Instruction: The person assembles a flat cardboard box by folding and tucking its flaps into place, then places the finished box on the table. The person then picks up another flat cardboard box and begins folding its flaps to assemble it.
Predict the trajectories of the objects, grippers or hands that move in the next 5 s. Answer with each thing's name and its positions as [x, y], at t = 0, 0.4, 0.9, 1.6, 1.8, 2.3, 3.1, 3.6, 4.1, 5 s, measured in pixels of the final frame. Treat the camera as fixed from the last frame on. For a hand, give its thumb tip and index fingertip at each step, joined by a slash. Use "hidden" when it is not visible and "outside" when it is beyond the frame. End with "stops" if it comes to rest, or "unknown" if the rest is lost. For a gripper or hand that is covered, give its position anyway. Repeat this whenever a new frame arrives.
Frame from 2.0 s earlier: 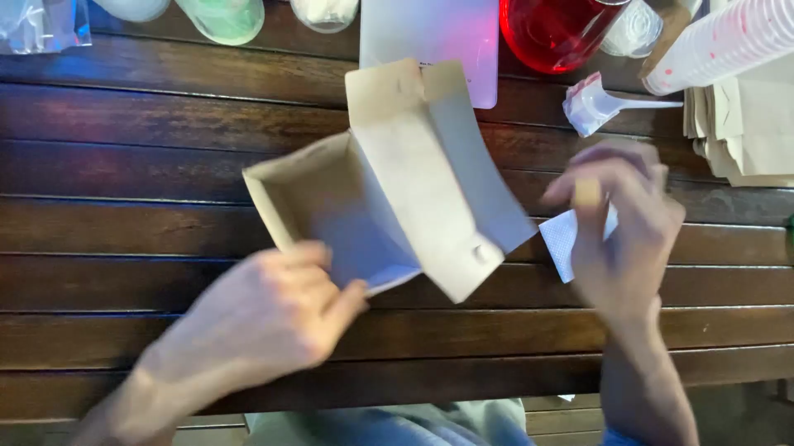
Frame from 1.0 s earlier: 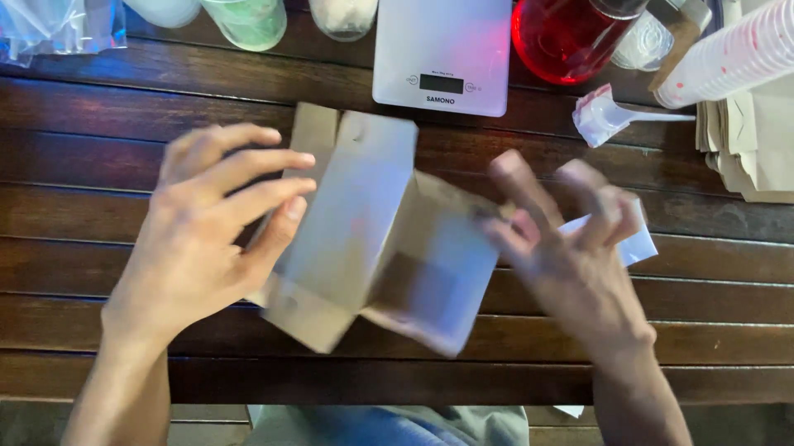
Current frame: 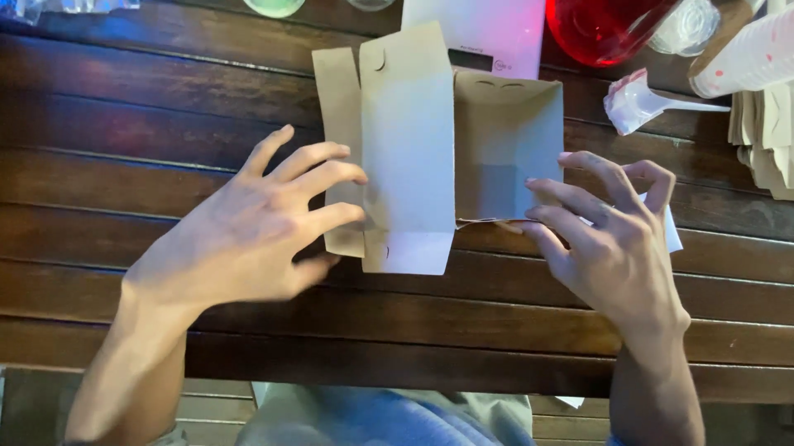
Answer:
brown cardboard takeaway box: [440, 161] [458, 160] [483, 172] [489, 181] [491, 184] [487, 179] [488, 165] [491, 165] [486, 167] [481, 168]
left hand: [326, 263]/[353, 221] [380, 242]/[392, 220] [408, 243]/[414, 227] [440, 254]/[434, 216] [445, 263]/[442, 228] [441, 257]/[438, 228] [442, 262]/[436, 201] [439, 259]/[441, 217] [447, 280]/[453, 236] [434, 273]/[455, 248]
right hand: [523, 209]/[540, 227] [442, 287]/[481, 248] [475, 272]/[467, 272] [468, 297]/[458, 292] [466, 293]/[453, 286] [457, 276]/[449, 281] [452, 266]/[445, 270] [459, 260]/[448, 269] [462, 279]/[456, 278] [483, 301]/[465, 286]

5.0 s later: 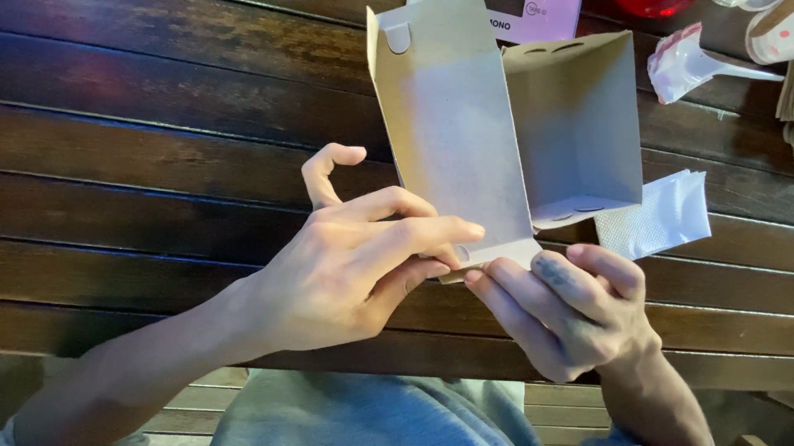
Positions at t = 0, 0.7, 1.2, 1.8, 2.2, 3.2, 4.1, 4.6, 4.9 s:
brown cardboard takeaway box: [509, 134] [506, 134] [512, 138] [528, 143] [553, 160] [492, 206] [418, 270] [372, 265] [350, 232]
left hand: [445, 259]/[475, 233] [446, 263]/[476, 259] [453, 247]/[483, 237] [433, 252]/[456, 270] [452, 265]/[474, 257] [354, 130]/[364, 110] [365, 116]/[383, 161] [395, 104]/[417, 138] [449, 170]/[433, 187]
right hand: [498, 290]/[477, 272] [479, 271]/[485, 288] [475, 286]/[479, 296] [467, 254]/[474, 251] [470, 255]/[491, 284] [445, 340]/[417, 319] [538, 292]/[550, 209] [438, 402]/[436, 321] [399, 399]/[368, 334]

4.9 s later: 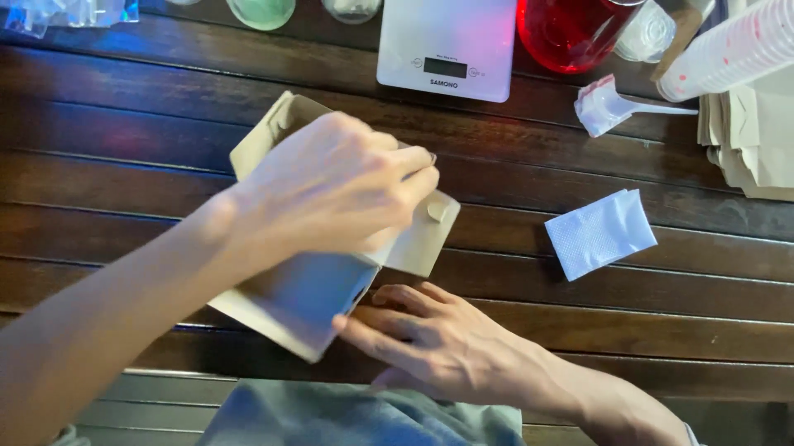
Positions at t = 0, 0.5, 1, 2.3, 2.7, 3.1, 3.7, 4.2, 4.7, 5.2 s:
brown cardboard takeaway box: [323, 235] [324, 221] [336, 212] [345, 202] [345, 205] [344, 206] [341, 206] [348, 206] [345, 217] [344, 218]
left hand: [400, 185]/[389, 199] [450, 186]/[401, 187] [427, 166]/[435, 174] [442, 193]/[430, 156] [439, 196]/[426, 155] [439, 196]/[422, 155] [439, 202]/[437, 154] [439, 211]/[442, 148] [442, 224]/[449, 153] [441, 226]/[455, 153]
right hand: [367, 384]/[337, 319] [455, 220]/[455, 233] [462, 204]/[455, 189] [462, 210]/[455, 231] [458, 215]/[443, 215] [460, 218]/[448, 216] [459, 219]/[445, 216] [468, 221]/[446, 235] [456, 231]/[453, 233] [461, 234]/[452, 230]

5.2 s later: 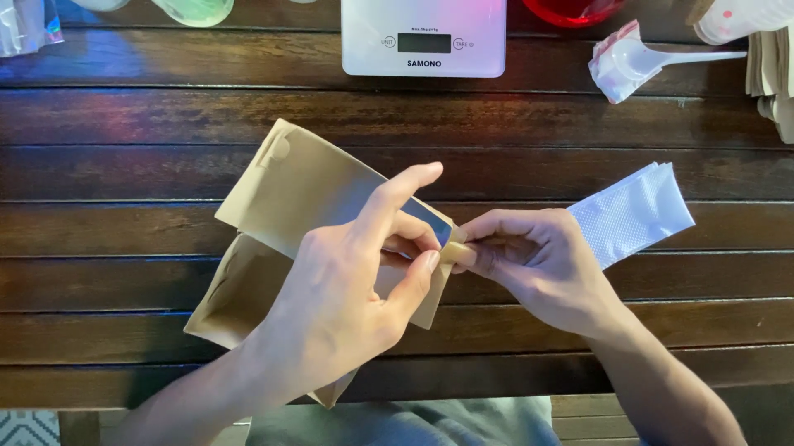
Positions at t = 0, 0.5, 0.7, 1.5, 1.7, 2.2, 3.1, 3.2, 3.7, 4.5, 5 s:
brown cardboard takeaway box: [318, 260] [310, 273] [314, 278] [304, 278] [310, 278] [319, 290] [315, 298] [330, 290] [342, 225] [411, 193] [416, 224]
left hand: [429, 259]/[437, 176] [412, 289]/[439, 205] [354, 268]/[382, 226] [302, 196]/[317, 170] [305, 182]/[323, 180] [318, 191]/[318, 172] [295, 187]/[297, 177] [295, 188]/[292, 181] [256, 146]/[258, 60] [287, 220]/[285, 100] [288, 282]/[342, 173]
right hand: [457, 258]/[447, 251] [439, 275]/[434, 256] [438, 312]/[427, 260] [444, 259]/[435, 269] [442, 268]/[432, 267] [473, 268]/[436, 291] [461, 286]/[438, 291] [467, 246]/[448, 252] [531, 186]/[532, 122] [507, 220]/[518, 140] [531, 221]/[482, 177]

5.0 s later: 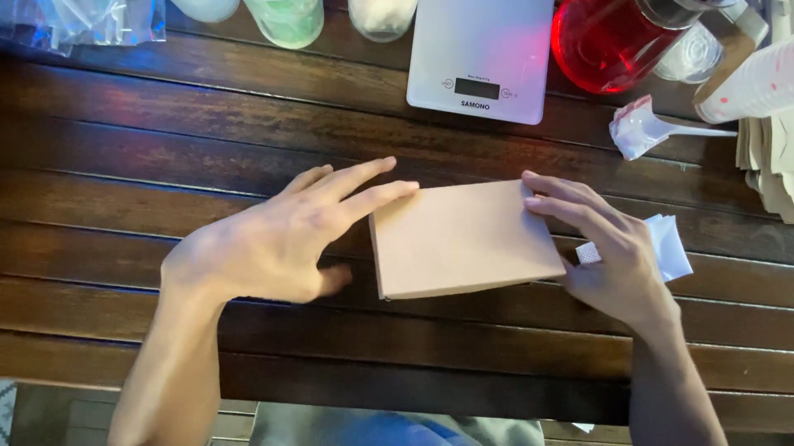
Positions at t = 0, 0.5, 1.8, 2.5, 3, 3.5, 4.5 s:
brown cardboard takeaway box: [465, 239] [472, 199] [469, 200] [474, 200] [480, 209] [477, 213] [461, 243]
left hand: [339, 280]/[411, 186] [386, 250]/[429, 167] [425, 242]/[428, 129] [401, 246]/[426, 160] [417, 270]/[444, 148] [413, 247]/[442, 188] [411, 307]/[440, 190]
right hand: [562, 250]/[529, 205] [506, 260]/[534, 171] [508, 289]/[532, 185] [523, 278]/[536, 184] [508, 255]/[552, 190] [503, 263]/[551, 199] [496, 288]/[516, 241]

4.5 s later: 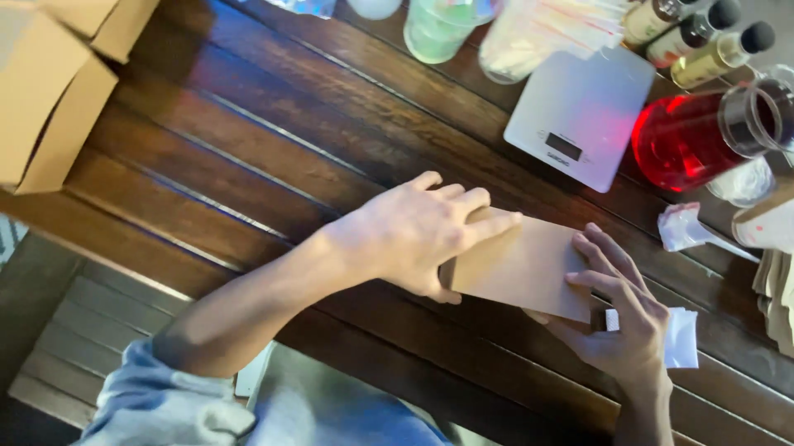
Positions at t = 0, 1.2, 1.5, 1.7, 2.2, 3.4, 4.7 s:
brown cardboard takeaway box: [521, 264] [515, 249] [502, 246] [444, 239] [355, 212] [195, 80] [104, 148]
left hand: [456, 305]/[520, 214] [453, 288]/[513, 195] [457, 316]/[476, 203] [375, 287]/[412, 209] [283, 296]/[283, 165] [175, 202]/[111, 152] [138, 241]/[76, 230]
right hand: [536, 313]/[571, 277] [505, 307]/[553, 245] [512, 274]/[557, 240] [460, 276]/[525, 233] [396, 238]/[452, 188] [247, 83]/[205, 19] [197, 124]/[125, 89]

